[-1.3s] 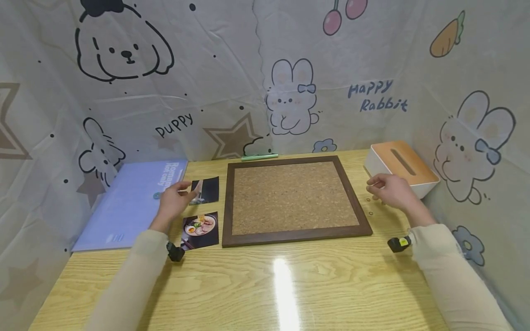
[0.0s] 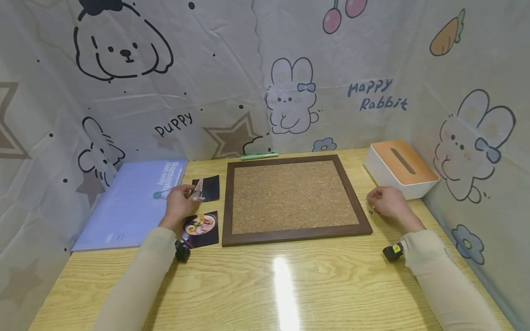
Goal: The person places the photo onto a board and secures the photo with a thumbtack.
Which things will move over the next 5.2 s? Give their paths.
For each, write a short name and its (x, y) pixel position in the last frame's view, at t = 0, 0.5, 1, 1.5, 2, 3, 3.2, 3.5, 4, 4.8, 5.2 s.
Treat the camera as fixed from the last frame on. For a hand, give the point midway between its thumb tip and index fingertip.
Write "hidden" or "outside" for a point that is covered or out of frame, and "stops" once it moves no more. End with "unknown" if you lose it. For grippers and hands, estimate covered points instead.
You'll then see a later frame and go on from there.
dark photo of a tower at night: (205, 189) (206, 189) (207, 192) (207, 189) (205, 186) (233, 188) (237, 190) (244, 193) (253, 201) (257, 205) (257, 205)
red thumbtack: (369, 200) (367, 199) (366, 199) (361, 195) (354, 195) (331, 188) (326, 187) (316, 184) (299, 182) (280, 187) (269, 192)
left hand: (199, 192) (199, 189) (201, 192) (197, 190) (195, 188) (221, 189) (225, 190) (232, 193) (242, 201) (246, 206) (246, 207)
right hand: (365, 198) (364, 200) (364, 199) (360, 195) (352, 194) (329, 187) (324, 186) (314, 184) (298, 183) (279, 188) (269, 192)

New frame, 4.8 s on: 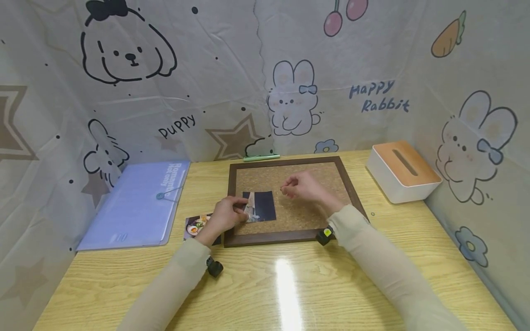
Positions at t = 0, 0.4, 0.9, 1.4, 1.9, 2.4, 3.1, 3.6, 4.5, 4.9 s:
red thumbtack: (282, 188) (271, 193) (261, 195) stops
left hand: (248, 207) (248, 208) (248, 208) (248, 208) (248, 207) (248, 207) (248, 208) (247, 208) (230, 202) (215, 204)
right hand: (281, 189) (271, 193) (262, 196) (260, 197) (260, 195) (260, 195) (261, 195) (262, 194) (283, 192) (295, 189)

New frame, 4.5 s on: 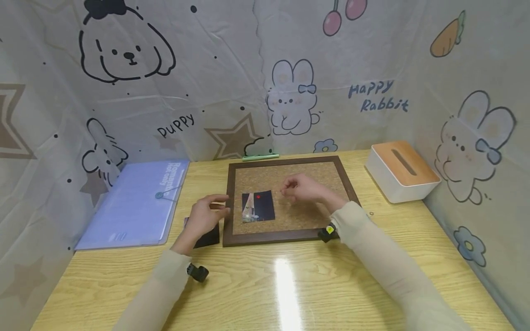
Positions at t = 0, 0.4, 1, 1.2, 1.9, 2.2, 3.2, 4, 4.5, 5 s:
photo of a ramen bowl: (208, 236) (208, 236) (208, 236) (199, 232) (202, 230) (202, 231) (204, 219) (209, 213) (227, 205) (250, 200)
small metallic thumbtack: (371, 213) (371, 213) (371, 213) (371, 213) (371, 213) (371, 213) (371, 213) (368, 202) (361, 194) (350, 191)
left hand: (229, 201) (214, 204) (202, 216) (201, 220) (197, 224) (196, 227) (193, 212) (199, 206) (216, 200) (237, 195)
right hand: (282, 192) (294, 189) (307, 189) (311, 189) (331, 189) (341, 190) (368, 211) (364, 200) (358, 192) (349, 190)

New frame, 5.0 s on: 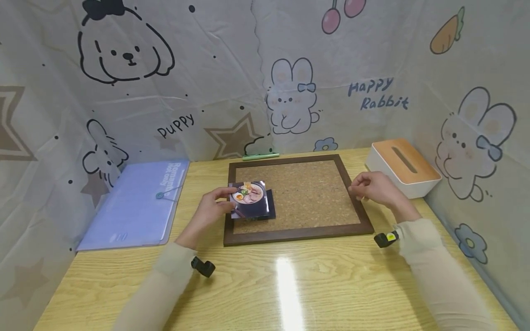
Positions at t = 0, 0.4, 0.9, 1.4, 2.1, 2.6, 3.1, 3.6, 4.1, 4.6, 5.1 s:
photo of a ramen bowl: (248, 200) (267, 197) (287, 193) (300, 196) (311, 201) stops
small metallic thumbtack: (350, 189) (339, 183) (330, 179) (325, 181) (318, 186) (313, 191) stops
left hand: (237, 195) (254, 193) (274, 190) (287, 192) (296, 198) stops
right hand: (349, 188) (337, 182) (328, 179) (324, 180) (317, 184) (311, 191) stops

